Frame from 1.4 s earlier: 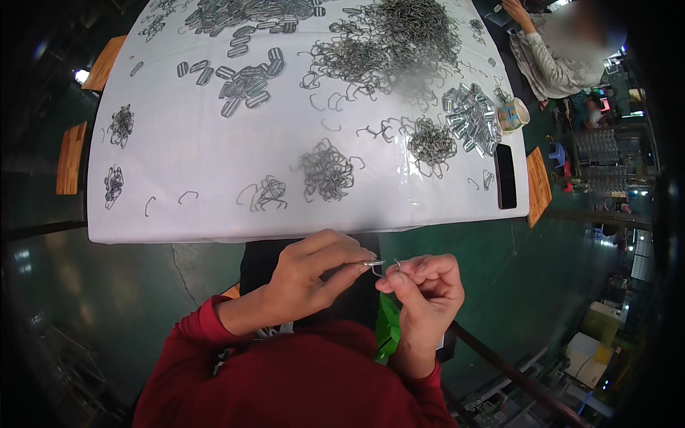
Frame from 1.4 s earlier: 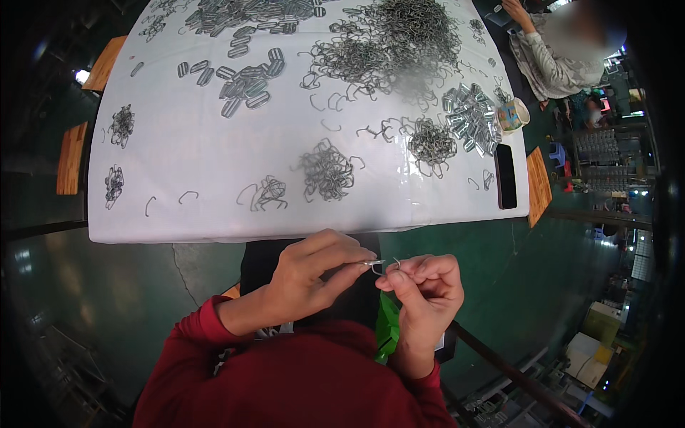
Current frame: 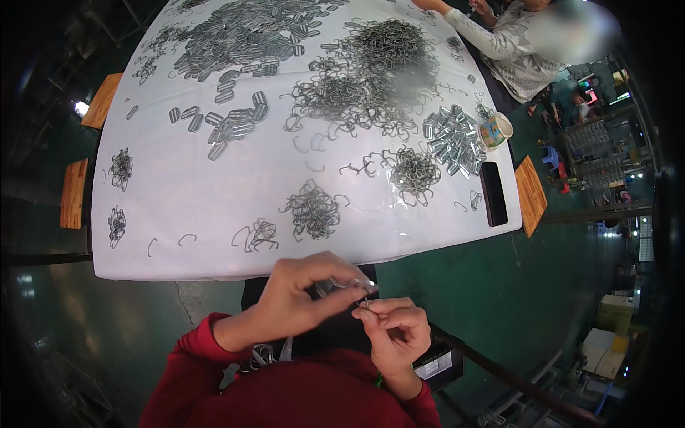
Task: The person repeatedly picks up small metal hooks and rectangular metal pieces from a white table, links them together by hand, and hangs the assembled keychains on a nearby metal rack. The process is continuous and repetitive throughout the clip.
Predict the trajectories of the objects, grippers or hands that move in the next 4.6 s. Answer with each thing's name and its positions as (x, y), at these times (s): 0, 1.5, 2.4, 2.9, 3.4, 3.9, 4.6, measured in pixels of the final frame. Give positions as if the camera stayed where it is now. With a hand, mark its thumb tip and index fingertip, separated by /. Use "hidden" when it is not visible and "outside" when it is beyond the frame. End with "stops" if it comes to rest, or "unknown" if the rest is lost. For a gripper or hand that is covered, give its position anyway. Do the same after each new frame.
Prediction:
chain of metal buckles and hooks: (361, 303) (352, 309) (363, 297) (347, 304) (347, 306) (372, 322) (372, 333)
slotted metal buckle: (216, 151) (216, 151) (216, 151) (213, 150) (226, 166) (376, 327) (374, 332)
bent wire hook: hidden (405, 136) (391, 299) (400, 327) (381, 328) hidden hidden
left hand: (352, 295)/(356, 287) (348, 313)/(354, 300) (355, 303)/(361, 293) (221, 152)/(214, 146) (236, 161)/(235, 154) (367, 327)/(372, 315) (359, 335)/(371, 324)
right hand: (358, 314)/(381, 320) (409, 130)/(411, 133) (383, 313)/(415, 308) (386, 333)/(423, 341) (364, 338)/(400, 344) (360, 331)/(389, 334) (370, 175)/(367, 169)

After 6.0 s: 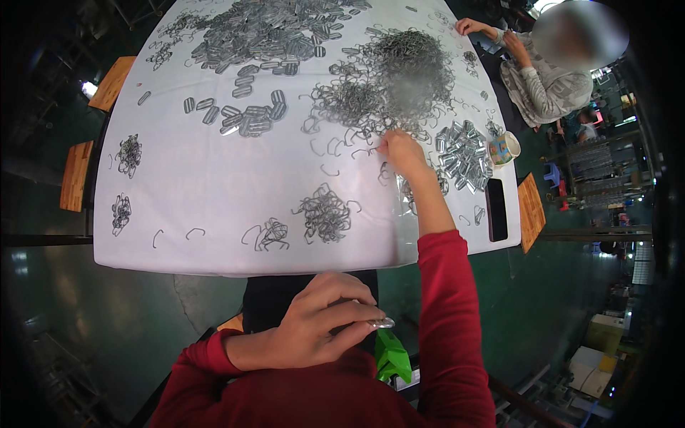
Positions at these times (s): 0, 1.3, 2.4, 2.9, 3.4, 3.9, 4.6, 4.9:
chain of metal buckles and hooks: (380, 323) (446, 314) outside outside outside outside outside outside
slotted metal buckle: (382, 323) (485, 349) hidden hidden hidden hidden hidden hidden
bent wire hook: (375, 149) (489, 330) hidden hidden hidden hidden hidden hidden
left hand: (368, 326)/(378, 315) (414, 300)/(428, 285) (371, 250)/(396, 240) (368, 247)/(392, 235) (362, 242)/(388, 232) (360, 242)/(386, 230) (367, 243)/(391, 231) unknown
right hand: (382, 146)/(386, 144) (485, 336)/(486, 331) unknown

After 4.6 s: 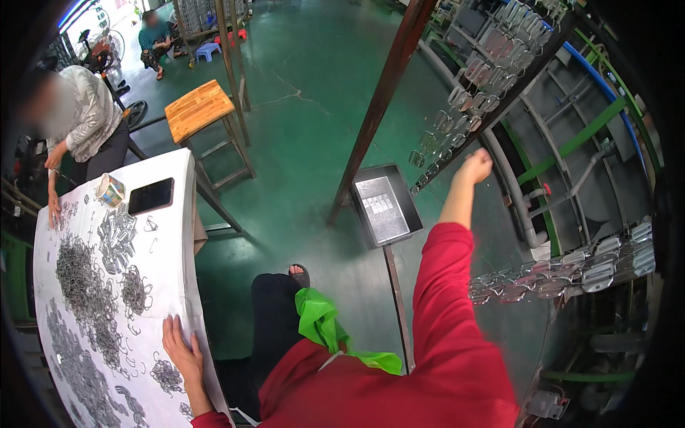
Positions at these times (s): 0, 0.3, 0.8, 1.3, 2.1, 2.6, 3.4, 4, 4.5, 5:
short chain of metal buckles and hooks: (430, 171) (430, 174) (425, 177) (385, 185) (196, 292) (193, 369) (201, 375) (193, 382) (196, 379) (200, 385)
slotted metal buckle: hidden hidden hidden hidden (135, 382) (163, 359) (205, 373) hidden hidden hidden
right hand: (480, 148)/(479, 148) (435, 166)/(442, 168) (440, 167)/(441, 170) (404, 162)/(408, 160) (210, 255)/(217, 253) (211, 358)/(207, 356) (214, 371)/(207, 363) (203, 382)/(197, 378) (209, 380)/(203, 376) (213, 380)/(207, 377)

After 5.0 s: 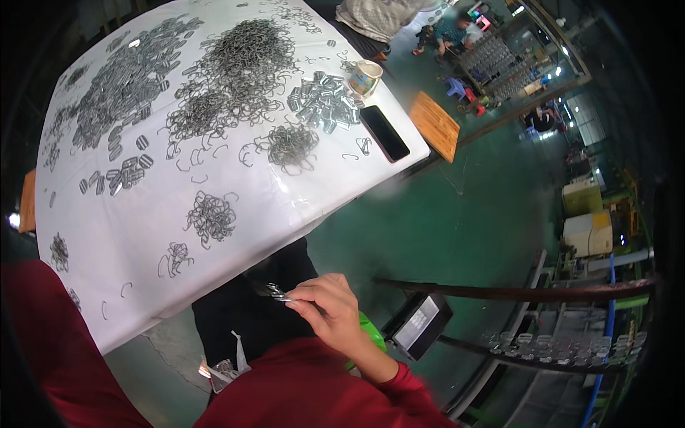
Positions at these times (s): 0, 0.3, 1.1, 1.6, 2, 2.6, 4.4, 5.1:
short chain of metal buckles and hooks: (276, 292) (267, 289) (260, 282) (264, 276) (264, 279) (264, 282) (261, 276) (260, 273)
bent wire hook: hidden hidden hidden hidden (178, 130) (185, 131) (287, 283) (278, 279)
left hand: (59, 195)/(55, 116) (183, 290)/(170, 229) (255, 288)/(257, 278) (261, 282)/(261, 273) (263, 281)/(263, 275) (262, 285)/(261, 277) (182, 208)/(179, 199) (134, 152)/(133, 146)
right hand: (291, 303)/(293, 296) (281, 299)/(284, 292) (225, 154)/(221, 137) (202, 111)/(200, 102) (197, 166)/(192, 147) (189, 130)/(192, 125) (285, 290)/(285, 285) (278, 285)/(278, 282)

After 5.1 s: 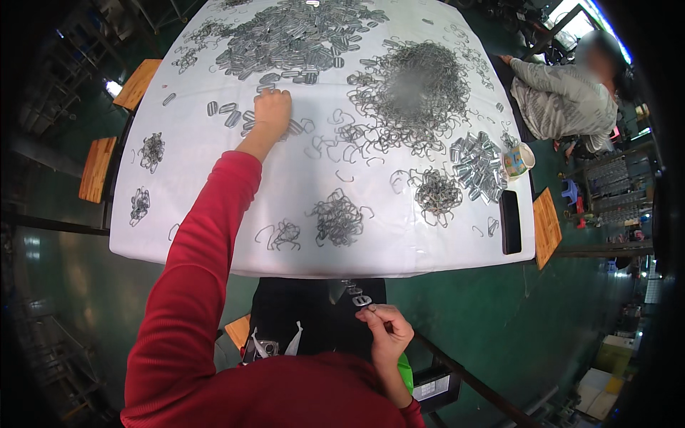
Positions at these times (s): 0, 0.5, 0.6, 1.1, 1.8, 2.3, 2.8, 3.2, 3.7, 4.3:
short chain of metal buckles and hooks: (358, 294) (354, 300) (356, 305) (363, 310) (363, 315) (361, 314) (360, 307) (360, 305) (359, 292) (350, 295)
slotted metal buckle: (268, 91) (361, 283) (362, 295) (363, 310) hidden hidden hidden hidden hidden hidden
bent wire hook: hidden hidden hidden hidden hidden (358, 133) (376, 232) (371, 308) (383, 311) (366, 306)
left hand: (281, 107)/(281, 100) (356, 287)/(364, 277) (356, 298)/(365, 288) (355, 310)/(361, 302) (358, 316)/(364, 308) (356, 316)/(363, 308) (356, 310)/(361, 302) (355, 308)/(354, 299) (292, 142)/(298, 131) (288, 133)/(290, 125)
right hand: (366, 313)/(368, 311) (357, 312)/(359, 310) (357, 311)/(358, 308) (363, 309)/(366, 301) (342, 151)/(345, 148) (363, 133)/(363, 130) (378, 221)/(382, 215) (372, 317)/(387, 315) (380, 316)/(394, 323) (363, 311)/(376, 317)

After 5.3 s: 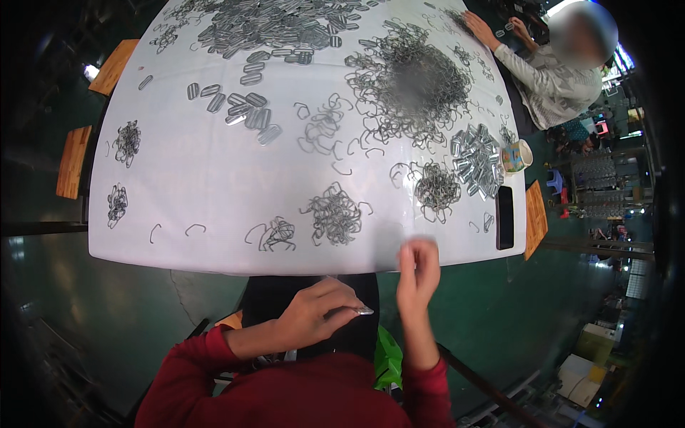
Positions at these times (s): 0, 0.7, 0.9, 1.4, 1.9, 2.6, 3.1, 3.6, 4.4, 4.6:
short chain of metal buckles and hooks: (364, 310) (363, 314) (363, 312) (363, 312) (356, 306) (367, 312) (367, 315) (362, 323) (366, 330) (367, 331)
slotted metal buckle: (270, 134) (270, 134) (270, 134) (270, 134) (271, 132) (370, 315) (367, 315) hidden hidden hidden
bent wire hook: hidden (360, 145) (387, 255) (382, 314) (380, 323) hidden hidden hidden hidden hidden
left hand: (355, 313)/(360, 306) (355, 316)/(356, 310) (354, 314)/(356, 308) (354, 315)/(359, 308) (275, 136)/(272, 122) (368, 314)/(372, 304) (362, 314)/(367, 305) (356, 324)/(362, 318) (359, 333)/(368, 325) (358, 333)/(367, 326)
right hand: (400, 247)/(403, 245) (360, 148)/(365, 146) (388, 261)/(400, 251) (380, 320)/(393, 320) (379, 329)/(394, 332) (364, 318)/(379, 321) (362, 316)/(377, 318) (360, 164)/(369, 147) (344, 132)/(341, 127) (336, 128)/(333, 125)

